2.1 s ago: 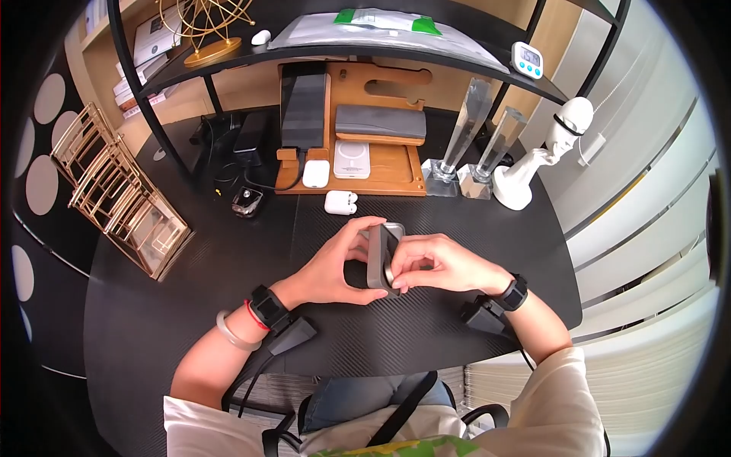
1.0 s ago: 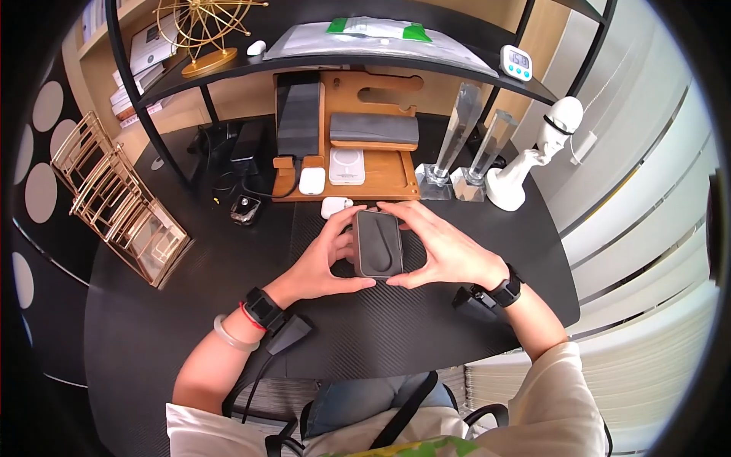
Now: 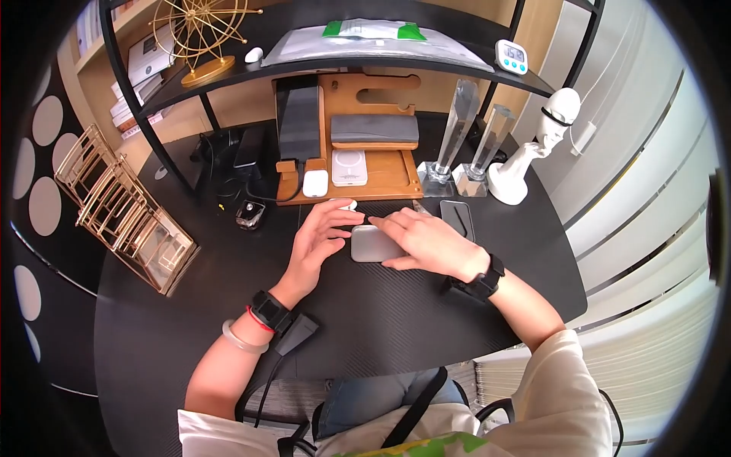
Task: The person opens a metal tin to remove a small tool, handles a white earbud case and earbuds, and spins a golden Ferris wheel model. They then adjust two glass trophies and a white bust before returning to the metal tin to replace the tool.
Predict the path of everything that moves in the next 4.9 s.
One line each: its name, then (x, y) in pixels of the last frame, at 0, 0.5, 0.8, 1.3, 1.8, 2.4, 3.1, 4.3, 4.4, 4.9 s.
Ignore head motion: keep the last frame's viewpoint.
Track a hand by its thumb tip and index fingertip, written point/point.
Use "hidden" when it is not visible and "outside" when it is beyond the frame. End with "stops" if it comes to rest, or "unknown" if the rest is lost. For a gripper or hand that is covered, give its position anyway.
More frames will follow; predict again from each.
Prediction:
silver tin lid: (376, 243) (452, 216) (456, 209) stops
small lidless white earbud case: (338, 208) (338, 208) (338, 208) (348, 225) (364, 235) (346, 229) (348, 216) stops
white earbud: (353, 207) (353, 207) (353, 207) (353, 207) (382, 225) (387, 218) (385, 205) stops
white earbud: (353, 218) (353, 218) (353, 218) (353, 218) (386, 232) (394, 220) hidden hidden hidden hidden
wide white earbud case with hinged lid: (315, 184) (315, 184) (315, 184) (315, 184) (315, 184) (315, 184) (315, 184) (370, 237) stops
left hand: (340, 241)/(349, 200) (321, 217)/(326, 206) (335, 223)/(331, 196) (351, 240)/(345, 214) (365, 257)/(365, 224) (346, 245)/(340, 218) (330, 223)/(323, 193) (374, 256)/(367, 212) (370, 253)/(365, 213) (361, 244)/(358, 224)
right hand: (390, 263)/(379, 217) (463, 233)/(457, 191) (417, 251)/(404, 226) (376, 249)/(362, 225) (378, 253)/(371, 223) (395, 230)/(389, 213) (388, 242)/(377, 239) (378, 248)/(374, 229) (376, 247)/(371, 228) (377, 244)/(373, 223)

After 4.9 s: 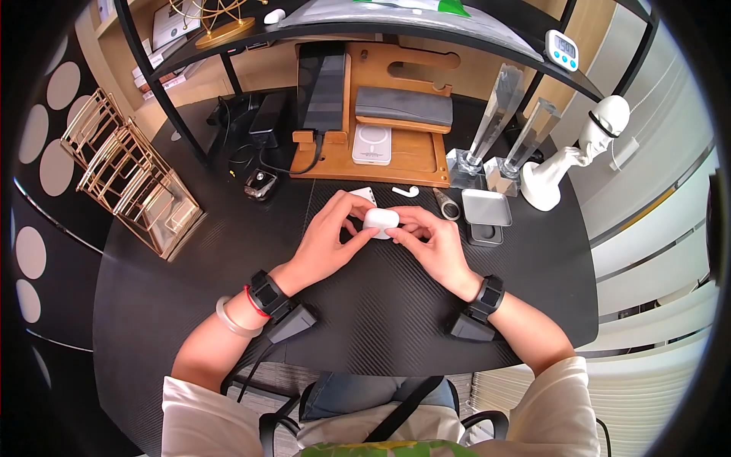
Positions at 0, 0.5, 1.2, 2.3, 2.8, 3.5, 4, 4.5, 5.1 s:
wide white earbud case with hinged lid: (382, 222) (378, 227) (387, 235) stops
dark metallic mini shaver body: (259, 184) (259, 184) (259, 184) (376, 283) (380, 281) (384, 277) (390, 289) (389, 284) (396, 293)
translucent dark shaver cap: (272, 186) (272, 186) (272, 186) (400, 280) (426, 254) (430, 245) (429, 255) stops
left hand: (373, 231)/(372, 209) (368, 231)/(368, 208) (368, 234)/(369, 214) (372, 307)/(386, 263) (377, 311)/(390, 259) (383, 303)/(390, 253) (389, 318)/(398, 265) (390, 305)/(390, 255) (388, 313)/(399, 266)
right hand: (390, 234)/(390, 210) (395, 233)/(390, 214) (406, 227)/(398, 208) (393, 308)/(388, 260) (423, 278)/(423, 234) (430, 257)/(436, 213) (420, 280)/(419, 250) (397, 315)/(396, 257) (396, 312)/(392, 267)

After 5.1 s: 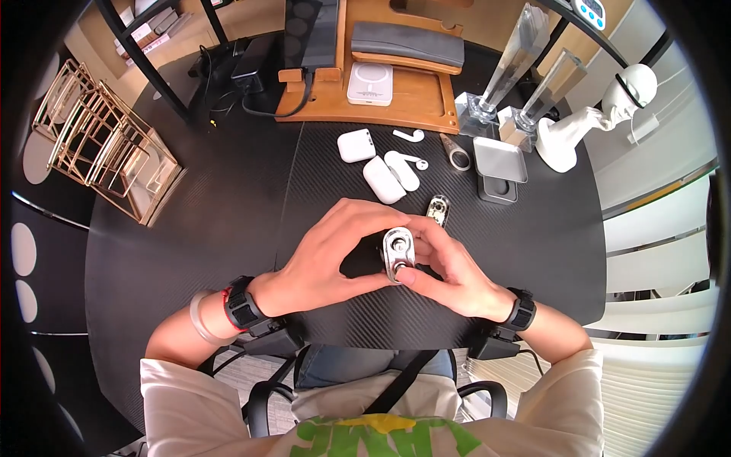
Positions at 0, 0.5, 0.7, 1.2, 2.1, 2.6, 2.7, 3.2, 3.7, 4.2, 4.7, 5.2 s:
dark metallic mini shaver body: (397, 255) (388, 248) (388, 249) (389, 250) (375, 214) (379, 221) (377, 221) (375, 226) (377, 225) (374, 234) (386, 234) (388, 241)
translucent dark shaver cap: (437, 210) (437, 210) (437, 210) (437, 210) (434, 214) (434, 221) (435, 216) (437, 210) (432, 195) (433, 195) (432, 197) (427, 199)
left hand: (387, 277)/(401, 221) (388, 266)/(402, 207) (386, 266)/(402, 209) (385, 271)/(402, 204) (370, 232)/(370, 205) (377, 226)/(387, 202) (377, 227)/(386, 205) (376, 234)/(385, 211) (378, 228)/(388, 212) (382, 239)/(391, 220) (381, 254)/(389, 212) (383, 268)/(394, 220)
right hand: (396, 278)/(392, 221) (389, 286)/(394, 221) (389, 287)/(394, 223) (390, 286)/(394, 221) (429, 241)/(431, 211) (423, 240)/(428, 201) (422, 238)/(428, 198) (424, 234)/(431, 187) (422, 223)/(437, 172) stops

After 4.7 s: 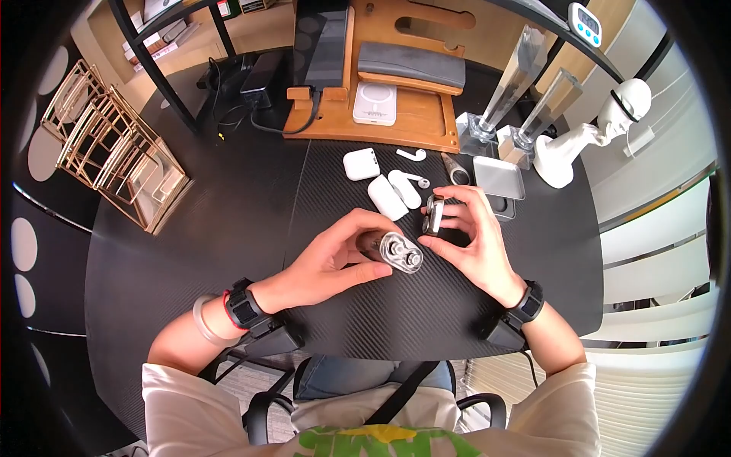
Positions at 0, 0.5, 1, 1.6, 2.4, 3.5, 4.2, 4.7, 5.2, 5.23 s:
dark metallic mini shaver body: (391, 250) (393, 256) (369, 229) (378, 247) (380, 248) (381, 247) (390, 250) (383, 248) stops
translucent dark shaver cap: (433, 215) (429, 217) (416, 240) (414, 239) (405, 245) (409, 246) (418, 246) (422, 243) (411, 248) (409, 248)
left hand: (385, 269)/(393, 229) (386, 282)/(398, 237) (367, 226)/(378, 213) (386, 251)/(390, 227) (386, 256)/(392, 230) (386, 263)/(392, 226) (392, 259)/(388, 236) (381, 245)/(386, 237) stops
right hand: (424, 243)/(439, 191) (423, 241)/(435, 190) (416, 265)/(419, 213) (412, 273)/(418, 212) (407, 285)/(409, 217) (410, 276)/(408, 225) (409, 269)/(407, 234) (422, 261)/(411, 226) (410, 280)/(408, 218) (410, 282)/(408, 217)

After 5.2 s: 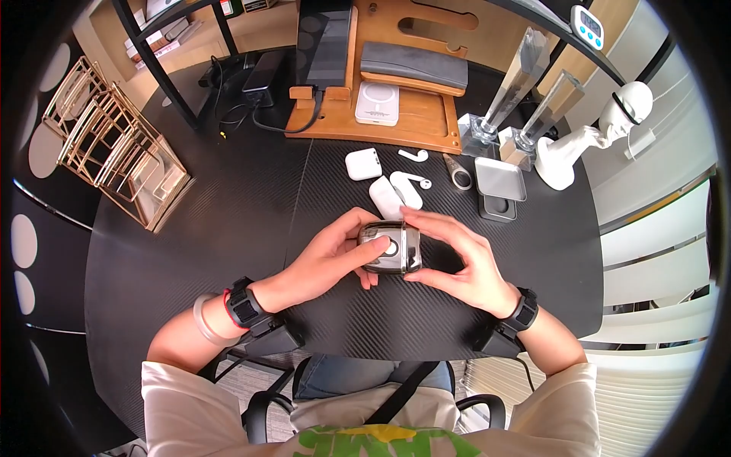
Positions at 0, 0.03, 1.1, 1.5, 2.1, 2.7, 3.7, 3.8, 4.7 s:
dark metallic mini shaver body: (384, 247) (384, 247) (384, 254) (384, 254) (385, 260) (389, 245) (383, 249) (365, 210) (300, 166)
translucent dark shaver cap: (412, 248) (410, 248) (408, 256) (410, 255) (410, 261) (414, 247) (407, 251) (392, 213) (316, 165)
left hand: (383, 243)/(386, 237) (383, 242)/(386, 236) (388, 257)/(392, 238) (388, 256)/(395, 238) (389, 263)/(396, 241) (392, 285)/(393, 218) (385, 260)/(391, 226) (367, 223)/(366, 187) (301, 166)/(291, 139)
right hand: (411, 281)/(409, 218) (411, 282)/(410, 217) (409, 288)/(409, 212) (409, 287)/(414, 206) (409, 290)/(416, 209) (411, 278)/(411, 216) (408, 280)/(408, 222) (414, 272)/(421, 212) (429, 251)/(422, 232)

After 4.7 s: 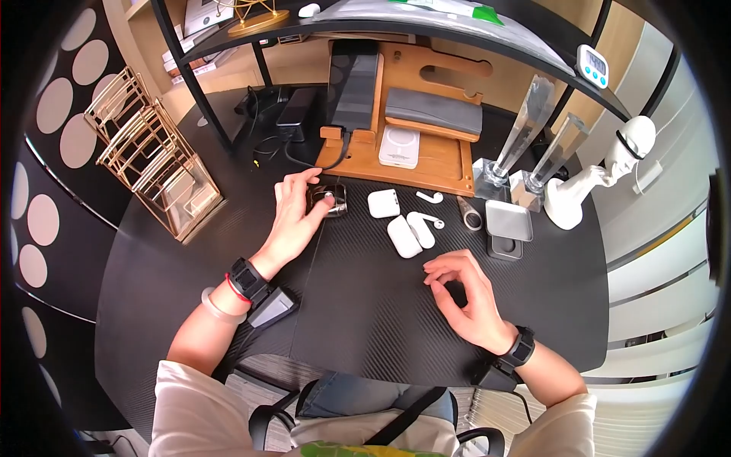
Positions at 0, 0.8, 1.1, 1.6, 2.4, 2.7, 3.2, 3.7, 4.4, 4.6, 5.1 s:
small lidless white earbud case: (384, 203) (384, 203) (384, 203) (384, 203) (384, 203) (384, 203) (384, 203) (384, 203) (389, 234) (389, 239) (389, 252)
white earbud: (433, 221) (433, 221) (433, 221) (432, 219) (432, 220) (432, 220) (432, 220) (432, 220) (429, 235) (423, 238) (420, 253)
wide white earbud case with hinged lid: (409, 235) (409, 235) (409, 235) (409, 245) (396, 251) (380, 234) (317, 174) stops
dark metallic mini shaver body: (327, 201) (317, 184) stops
translucent dark shaver cap: (342, 201) (333, 185) stops
left hand: (328, 201)/(320, 175) (323, 194)/(318, 164) (380, 239)/(392, 200) (391, 273)/(407, 233) (395, 281)/(393, 229) (380, 258)/(376, 209) (322, 191)/(315, 158) (371, 244)/(380, 192) (383, 260)/(393, 218) (385, 260)/(394, 221) (384, 272)/(399, 237)
right hand: (436, 284)/(431, 267) (431, 289)/(420, 285) (435, 273)/(429, 256) (457, 246)/(450, 227) (431, 266)/(429, 239) (430, 268)/(425, 243) (430, 267)/(425, 244) (446, 253)/(443, 226) (439, 250)/(436, 230) (434, 251)/(432, 232) (431, 260)/(424, 244)

